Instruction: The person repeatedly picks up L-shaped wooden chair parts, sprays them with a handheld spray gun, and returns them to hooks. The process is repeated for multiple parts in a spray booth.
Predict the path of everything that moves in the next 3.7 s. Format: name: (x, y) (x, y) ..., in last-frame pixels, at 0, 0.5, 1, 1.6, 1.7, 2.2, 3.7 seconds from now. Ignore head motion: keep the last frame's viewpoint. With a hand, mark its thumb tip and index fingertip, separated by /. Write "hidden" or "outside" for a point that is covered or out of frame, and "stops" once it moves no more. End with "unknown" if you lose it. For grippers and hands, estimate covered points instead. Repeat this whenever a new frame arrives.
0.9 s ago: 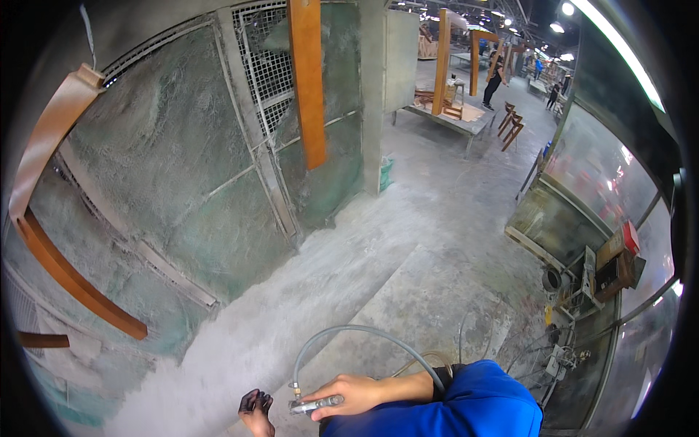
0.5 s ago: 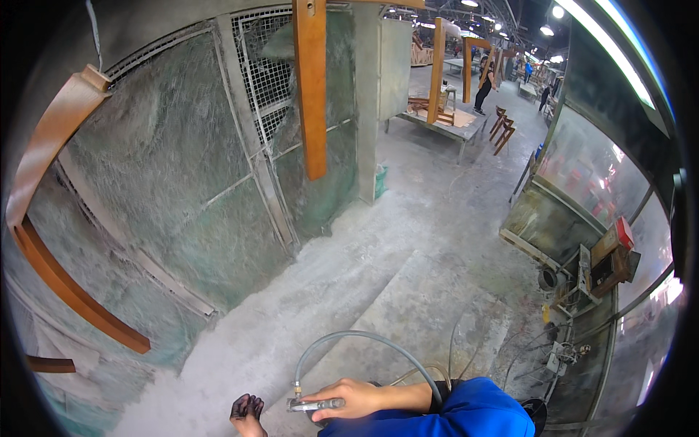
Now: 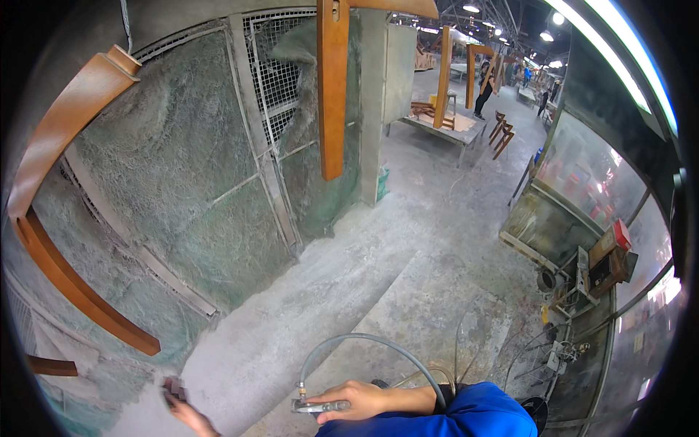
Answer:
L-shaped wooden chair part: (40, 247) (44, 252) (39, 297) hidden hidden hidden (30, 317)
metal spray gun with hose: (316, 408) (337, 403) (388, 309) (370, 209) (360, 188) (282, 199) (130, 261)
left hand: (165, 390)/(164, 382) (67, 302)/(58, 285) (61, 325)/(58, 314) unknown
right hand: (323, 421)/(309, 403) (343, 415)/(330, 396) (408, 325)/(382, 304) (444, 249)/(363, 177) (431, 228)/(353, 159) (344, 259)/(286, 173) (173, 426)/(152, 176)

